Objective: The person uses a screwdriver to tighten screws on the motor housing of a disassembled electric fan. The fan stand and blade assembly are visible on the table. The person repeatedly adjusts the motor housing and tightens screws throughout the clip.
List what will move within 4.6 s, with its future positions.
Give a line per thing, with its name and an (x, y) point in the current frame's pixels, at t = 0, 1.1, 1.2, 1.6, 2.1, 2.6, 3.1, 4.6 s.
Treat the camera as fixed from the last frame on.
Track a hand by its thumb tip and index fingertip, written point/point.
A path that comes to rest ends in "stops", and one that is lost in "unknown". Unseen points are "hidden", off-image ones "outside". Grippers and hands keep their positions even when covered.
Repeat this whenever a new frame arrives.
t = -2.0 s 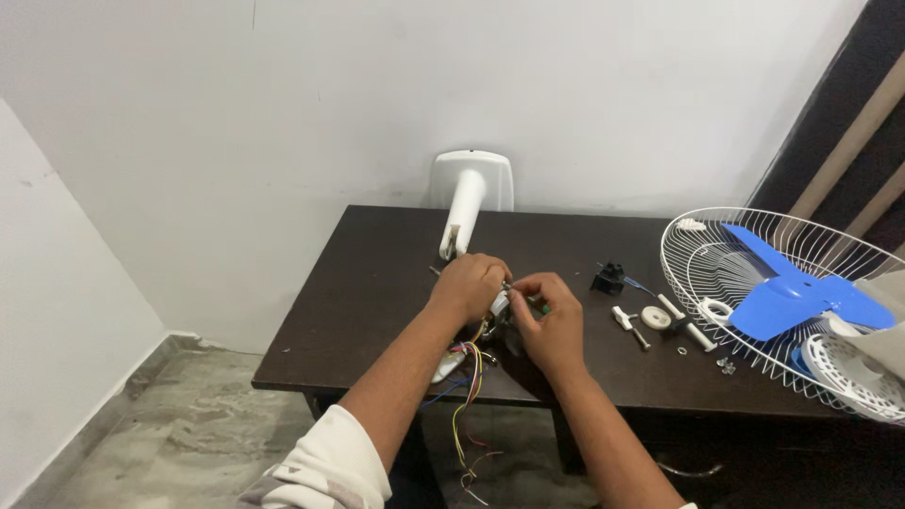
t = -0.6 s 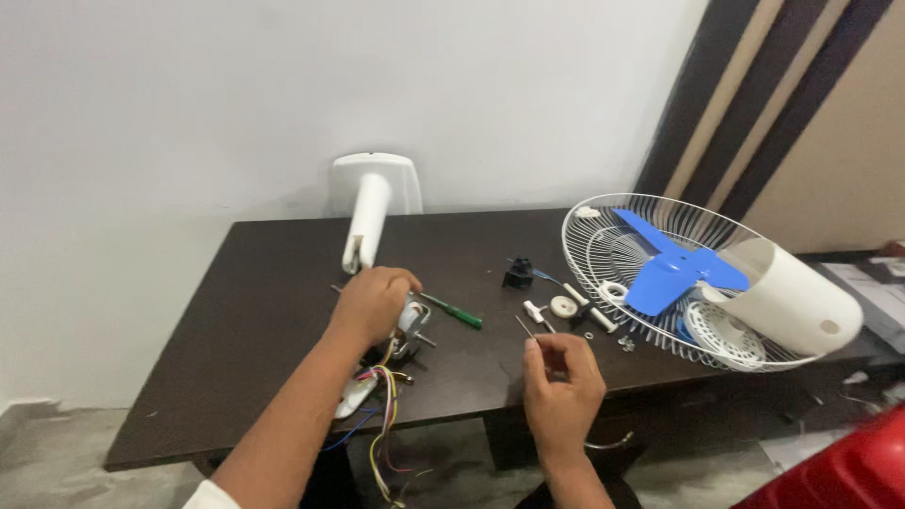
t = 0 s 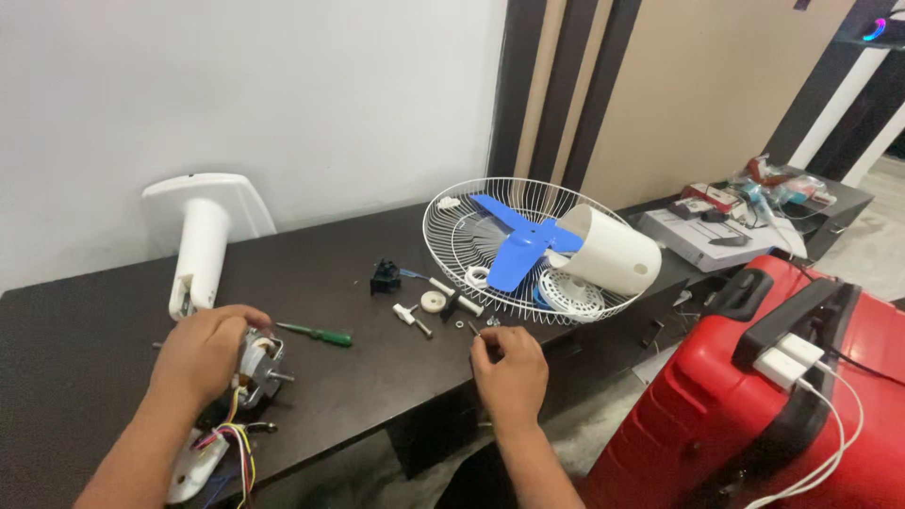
green-handled screwdriver: (315, 334) (307, 329) (319, 330) (317, 335) (307, 373) (322, 347) (314, 356) (295, 365)
left hand: (235, 317)/(267, 328) (237, 299)/(250, 318) (235, 297)/(245, 320) (277, 308)/(249, 307) (268, 324)/(266, 330) (244, 313)/(243, 330) (260, 317)/(258, 331) (264, 320)/(264, 328)
right hand: (478, 338)/(486, 337) (339, 339)/(349, 322) (341, 339)/(353, 325) (342, 329)/(345, 320) (327, 370)/(319, 359) (328, 353)/(319, 338) (321, 351)/(320, 349) (301, 370)/(306, 359)

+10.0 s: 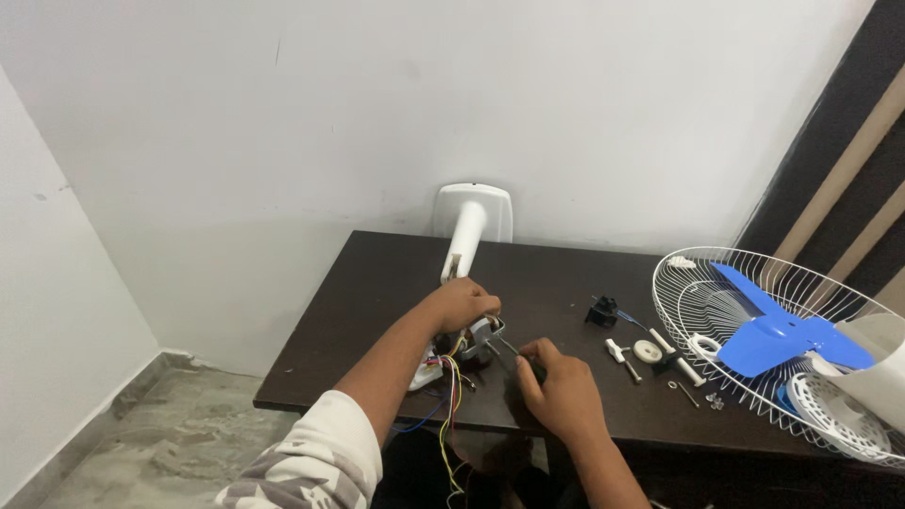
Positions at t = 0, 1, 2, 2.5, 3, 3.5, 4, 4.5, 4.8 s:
right hand: (520, 361)/(526, 356) (523, 358)/(531, 364) (524, 358)/(532, 361) (524, 356)/(532, 357) (524, 355)/(530, 356) (524, 355)/(531, 355) (523, 337)/(528, 342) (514, 352)/(522, 344) (506, 361)/(514, 344)

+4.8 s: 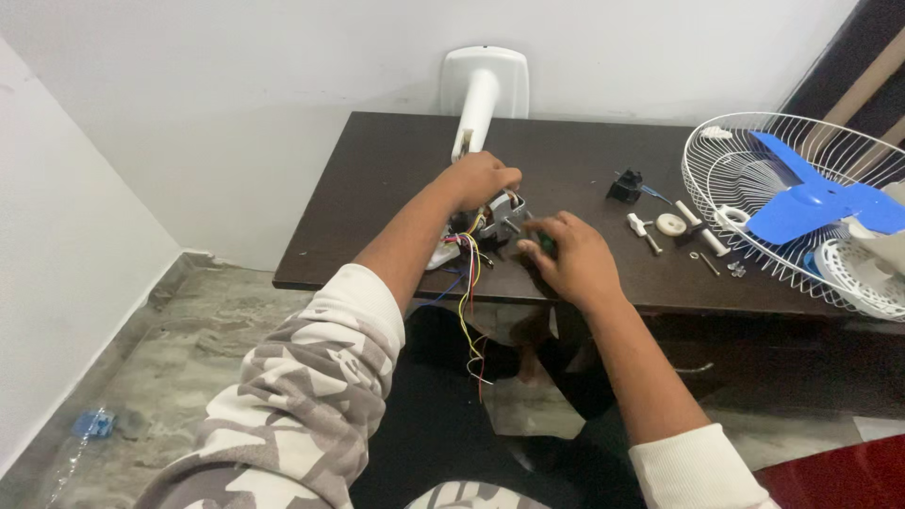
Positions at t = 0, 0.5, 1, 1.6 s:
right hand: (524, 248)/(533, 231) (544, 230)/(546, 223) (548, 233)/(551, 238) (549, 221)/(546, 242)

